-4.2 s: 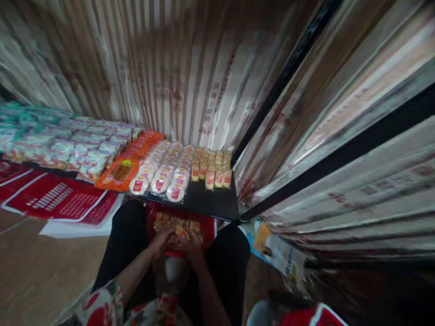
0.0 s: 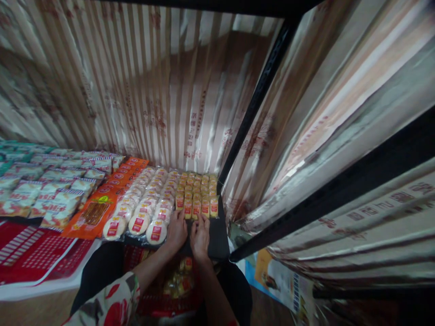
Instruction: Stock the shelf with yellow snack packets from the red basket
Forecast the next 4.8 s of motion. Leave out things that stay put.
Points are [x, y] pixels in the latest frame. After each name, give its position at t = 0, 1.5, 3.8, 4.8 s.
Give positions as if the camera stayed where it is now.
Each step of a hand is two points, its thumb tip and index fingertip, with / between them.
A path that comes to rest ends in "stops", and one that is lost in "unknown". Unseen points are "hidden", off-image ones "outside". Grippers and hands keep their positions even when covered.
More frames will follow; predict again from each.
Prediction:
left hand: [182, 221]/[184, 209] [183, 236]/[187, 224] [172, 281]/[178, 272] [175, 278]/[176, 272]
right hand: [196, 223]/[196, 214] [194, 232]/[192, 223] unknown

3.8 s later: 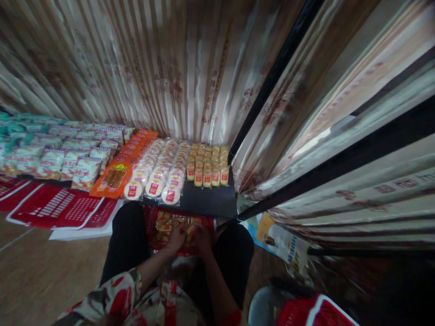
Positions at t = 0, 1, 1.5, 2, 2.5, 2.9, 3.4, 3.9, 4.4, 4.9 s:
yellow snack packet with red label: [190, 233] [192, 232] [194, 226] [195, 221] [196, 214] stops
left hand: [186, 233]/[191, 228] [190, 230]/[190, 226] [191, 227]/[192, 220] [191, 223]/[191, 216] [194, 224]/[196, 214] [195, 225]/[199, 218] stops

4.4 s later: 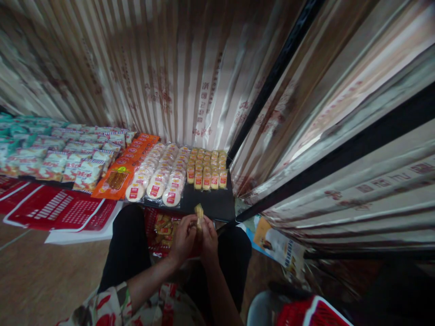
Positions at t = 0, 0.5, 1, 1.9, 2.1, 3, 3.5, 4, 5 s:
yellow snack packet with red label: [199, 216] [199, 215] [200, 218] [198, 214] [198, 213] [192, 187] [191, 184] stops
left hand: [194, 227]/[199, 220] [194, 227]/[199, 220] [194, 226]/[199, 220] [194, 220]/[196, 216] [192, 218]/[194, 214] [189, 195]/[190, 189] [195, 193]/[196, 187] [202, 187]/[206, 180] [192, 191]/[196, 184]
right hand: [203, 220]/[201, 216] [201, 221]/[200, 215] [202, 221]/[200, 216] [204, 220]/[202, 214] [202, 219]/[202, 212] [193, 197]/[195, 189] [193, 192]/[193, 186] [193, 193]/[193, 186] [192, 198]/[190, 188]

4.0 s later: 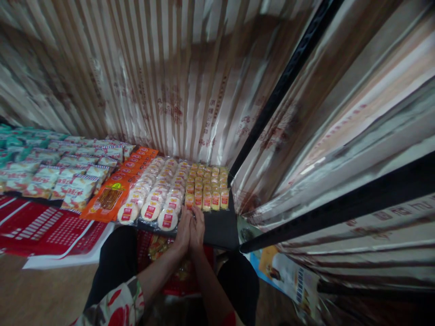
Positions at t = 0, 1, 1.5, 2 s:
left hand: [201, 210]/[205, 202] [190, 214]/[195, 206] unknown

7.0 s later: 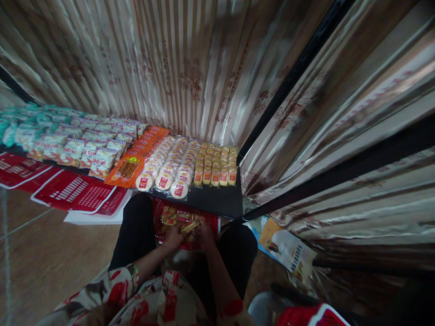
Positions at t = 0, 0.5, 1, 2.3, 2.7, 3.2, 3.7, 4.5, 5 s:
yellow snack packet with red label: [190, 226] [190, 224] [189, 225] [192, 226] [194, 225] [195, 228] [198, 227] [223, 199] [232, 194]
left hand: [186, 233]/[187, 226] [188, 229]/[188, 229] [186, 227]/[188, 233] [189, 232]/[189, 229] [190, 236]/[191, 226] [189, 232]/[192, 231] [191, 228]/[194, 231] [216, 205]/[220, 202] [226, 199]/[230, 196]
right hand: [200, 216]/[196, 223] [195, 221]/[193, 224] [192, 227]/[194, 226] [191, 228]/[191, 227] [193, 229]/[192, 228] [195, 233]/[197, 228] [201, 232]/[202, 223] [225, 207]/[227, 198] [229, 203]/[239, 195]

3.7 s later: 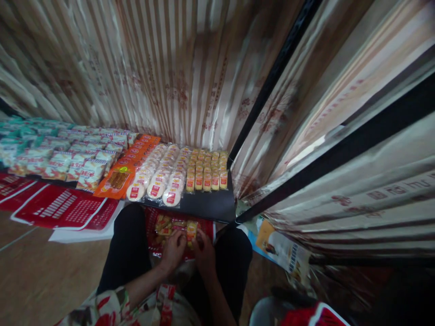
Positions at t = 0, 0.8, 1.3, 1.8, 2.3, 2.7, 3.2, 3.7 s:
yellow snack packet with red label: [191, 234] [214, 204] [223, 198] [227, 190] [227, 186] stops
left hand: [184, 236]/[188, 239] [207, 210]/[212, 207] [217, 203]/[221, 200] [222, 197]/[224, 193] [222, 194]/[225, 192] [222, 196]/[226, 193] [221, 196]/[225, 193] [220, 201]/[224, 200]
right hand: [194, 239]/[195, 229] [216, 211]/[219, 202] [221, 207]/[230, 198] [224, 199]/[233, 190] [227, 195]/[232, 185] [225, 198]/[227, 185] [224, 197]/[226, 186] [223, 203]/[225, 191]

